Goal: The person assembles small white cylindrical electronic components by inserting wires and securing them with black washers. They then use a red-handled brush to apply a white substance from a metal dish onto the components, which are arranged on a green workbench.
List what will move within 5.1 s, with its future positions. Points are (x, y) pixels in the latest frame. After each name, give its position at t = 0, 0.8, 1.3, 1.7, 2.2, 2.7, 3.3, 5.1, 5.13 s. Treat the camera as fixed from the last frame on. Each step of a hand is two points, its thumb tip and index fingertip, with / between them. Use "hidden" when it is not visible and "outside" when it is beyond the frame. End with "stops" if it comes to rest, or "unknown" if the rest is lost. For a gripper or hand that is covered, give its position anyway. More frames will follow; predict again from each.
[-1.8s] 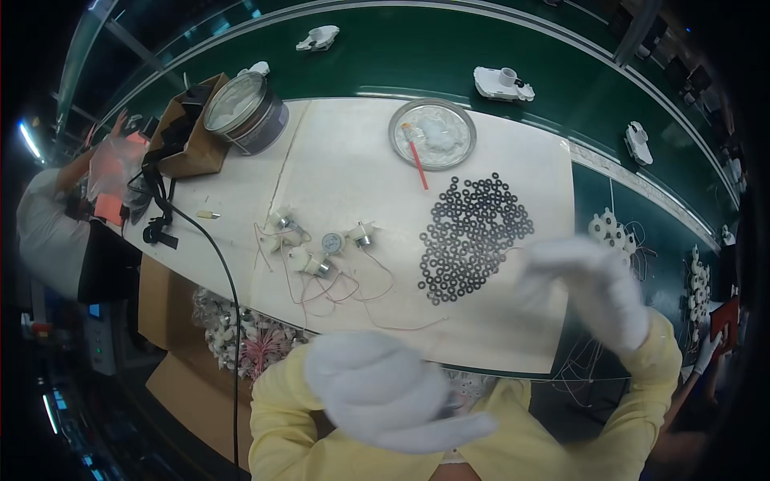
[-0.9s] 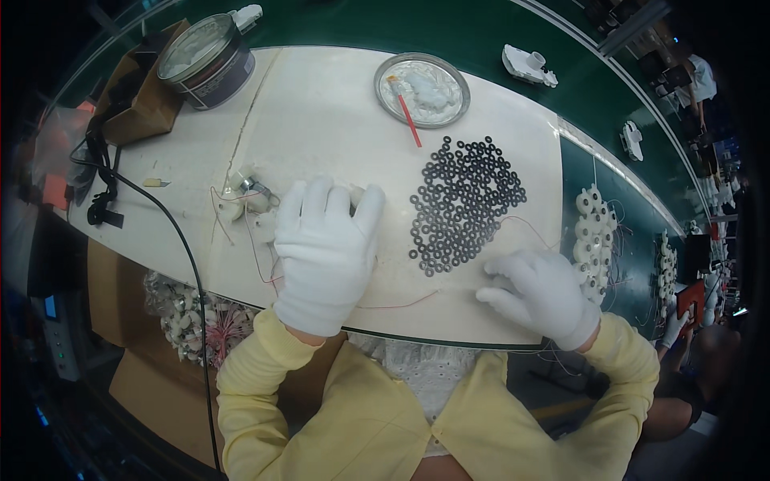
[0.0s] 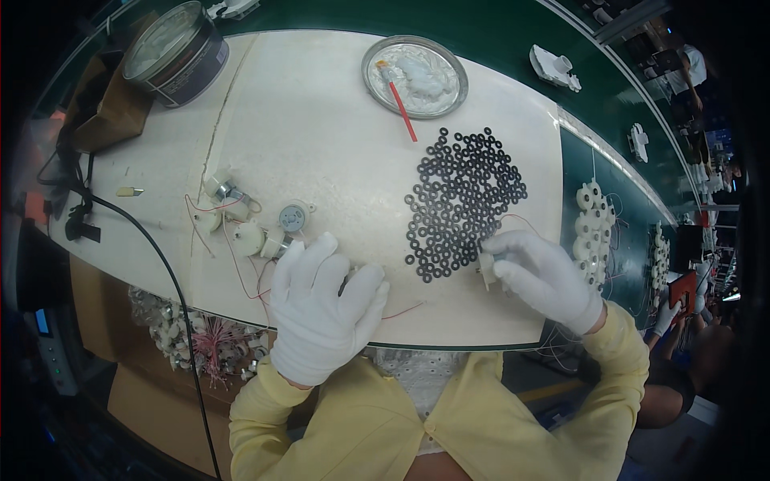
white cylindrical motor with wires: (488, 267) (478, 276) (494, 294) (516, 283) (526, 275) (646, 263) (607, 234) stops
white cylindrical motor with wires: (349, 278) (353, 280) (348, 283) (343, 284) (337, 295) (331, 305) (324, 300) hidden hidden
left hand: (372, 288)/(373, 273) (372, 292)/(377, 273) (373, 291)/(375, 274) (371, 291)/(374, 274) (362, 288)/(369, 269) (353, 285)/(360, 266) (347, 282)/(354, 263) unknown
right hand: (498, 271)/(489, 252) (476, 287)/(483, 267) (491, 305)/(497, 286) (532, 272)/(532, 257) (515, 287)/(531, 262) (636, 272)/(644, 249) (614, 248)/(614, 223) (610, 243)/(612, 218) (609, 242)/(612, 217)

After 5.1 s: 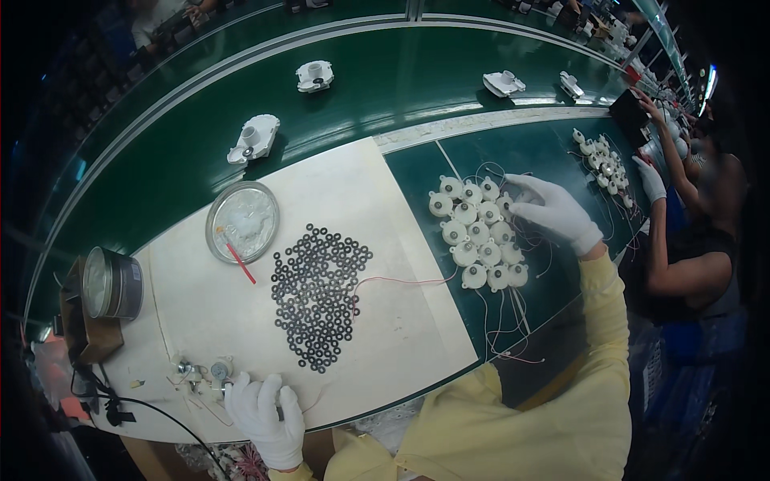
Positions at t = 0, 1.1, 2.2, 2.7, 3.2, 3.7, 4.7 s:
white cylindrical motor with wires: hidden hidden (405, 346) (382, 336) (366, 332) (372, 336) (575, 256)
right hand: (518, 207)/(509, 179) (621, 158)/(596, 140) (404, 343)/(401, 342) (389, 339)/(372, 321) (382, 335)/(356, 319) (396, 333)/(370, 332) (595, 208)/(560, 230)

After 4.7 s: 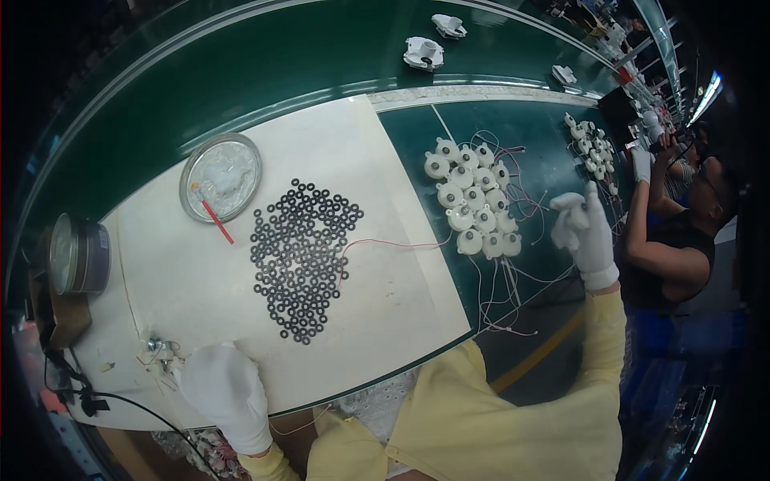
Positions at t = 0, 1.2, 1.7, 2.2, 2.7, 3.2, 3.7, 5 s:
white cylindrical motor with wires: (192, 342) (192, 342) (192, 342) (192, 342) (192, 342) (245, 328) (320, 306) (297, 322)
white cylindrical motor with wires: (200, 362) (200, 362) (200, 362) (208, 364) (199, 361) (211, 375) (227, 370) (250, 371)
left hand: (242, 364)/(227, 346) (277, 368)/(262, 357) (387, 413)/(366, 410) (206, 365)/(189, 352) (212, 354)/(203, 339) (233, 363)/(218, 349) (249, 372)/(231, 353) (255, 372)/(227, 345)
right hand: (587, 187)/(552, 204) (532, 159)/(533, 156) (392, 402)/(358, 404) (375, 337)/(389, 325) (371, 312)/(388, 303) (398, 348)/(384, 323) (366, 302)/(350, 278) (395, 298)/(377, 298)

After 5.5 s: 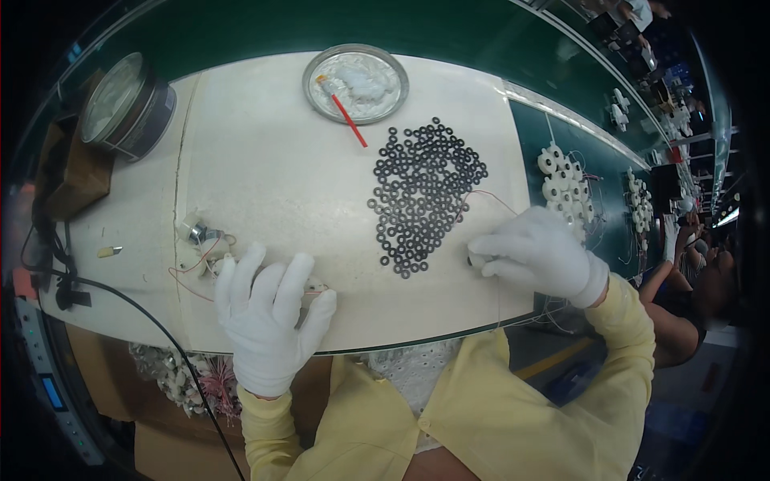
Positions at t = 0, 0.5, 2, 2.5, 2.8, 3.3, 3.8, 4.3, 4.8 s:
white cylindrical motor with wires: (480, 256) (593, 306) hidden hidden hidden hidden hidden hidden hidden
white cylindrical motor with wires: (312, 295) (310, 291) (457, 308) (426, 404) (526, 378) (555, 361) (485, 288) (484, 287) (471, 290)
white cylindrical motor with wires: (229, 270) (229, 270) (229, 270) (229, 270) (309, 292) (344, 280) (329, 325) (318, 330) (318, 323)
left hand: (317, 293)/(305, 258) (308, 293)/(293, 260) (464, 314)/(464, 299) (408, 357)/(385, 320) (305, 297)/(289, 271) (358, 288)/(349, 251) (321, 325)/(326, 291) (312, 332)/(320, 303) (307, 329)/(322, 296)
right hand: (501, 269)/(487, 251) (616, 283)/(573, 286) (507, 290)/(452, 250) (462, 393)/(382, 353) (590, 359)/(471, 332) (582, 364)/(511, 324) (476, 298)/(455, 250) (485, 300)/(466, 258) (471, 302)/(441, 259)

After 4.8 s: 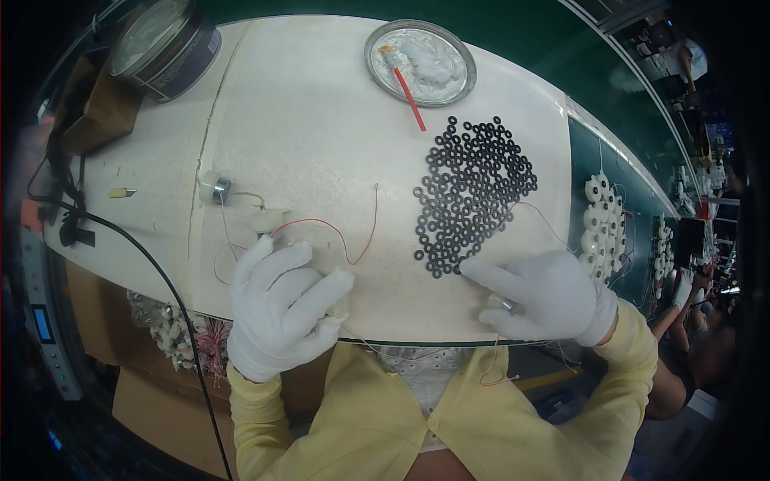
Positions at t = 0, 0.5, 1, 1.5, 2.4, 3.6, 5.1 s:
white cylindrical motor with wires: (503, 304) (525, 277) (519, 274) (504, 268) (485, 275) (616, 292) hidden
white cylindrical motor with wires: (336, 308) (336, 306) (336, 303) (335, 303) (335, 301) (317, 297) (554, 302)
left hand: (321, 310)/(345, 279) (322, 307)/(343, 279) (323, 307)/(337, 274) (323, 306)/(336, 274) (324, 305)/(334, 272) (312, 309)/(314, 268) (289, 300)/(280, 270)
right hand: (494, 313)/(474, 263) (517, 291)/(523, 261) (531, 267)/(515, 256) (513, 259)/(502, 253) (484, 282)/(496, 269) (605, 299)/(622, 274) (555, 266)/(525, 287)

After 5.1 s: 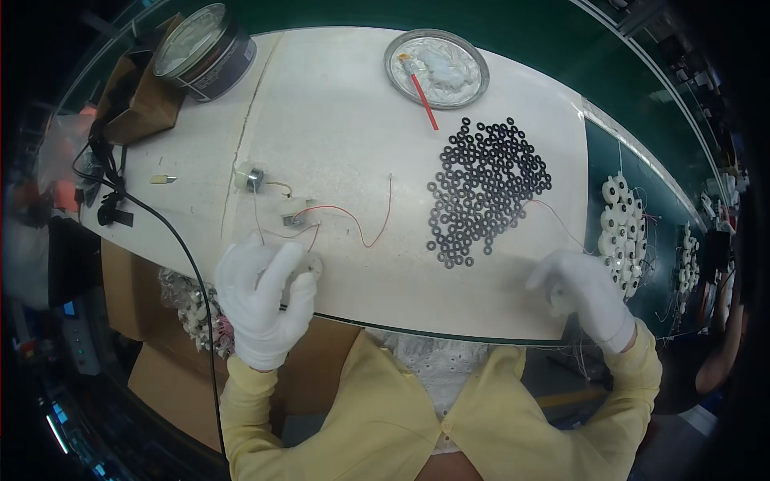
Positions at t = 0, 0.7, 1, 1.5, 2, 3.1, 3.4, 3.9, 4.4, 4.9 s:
white cylindrical motor with wires: (561, 297) (518, 269) (511, 260) (498, 262) (501, 283) (538, 291) (639, 315) (650, 190) (623, 186) hidden
white cylindrical motor with wires: (301, 273) (338, 282) (341, 282) (340, 283) (338, 283) (321, 279) (310, 281) (276, 307) (264, 329) (448, 360)
left hand: (306, 279)/(300, 250) (346, 277)/(337, 254) (347, 278)/(340, 254) (346, 279)/(339, 254) (345, 277)/(339, 253) (328, 274)/(326, 249) (319, 276)/(309, 253) (275, 292)/(260, 268) (264, 325)/(230, 292) (467, 368)/(471, 363)
right hand: (562, 260)/(536, 284) (525, 269)/(516, 251) (516, 266)/(512, 243) (486, 271)/(499, 253) (499, 290)/(511, 276) (532, 305)/(550, 272) (625, 328)/(642, 300) (652, 202)/(649, 179) (632, 187)/(622, 176) (667, 178)/(645, 155)

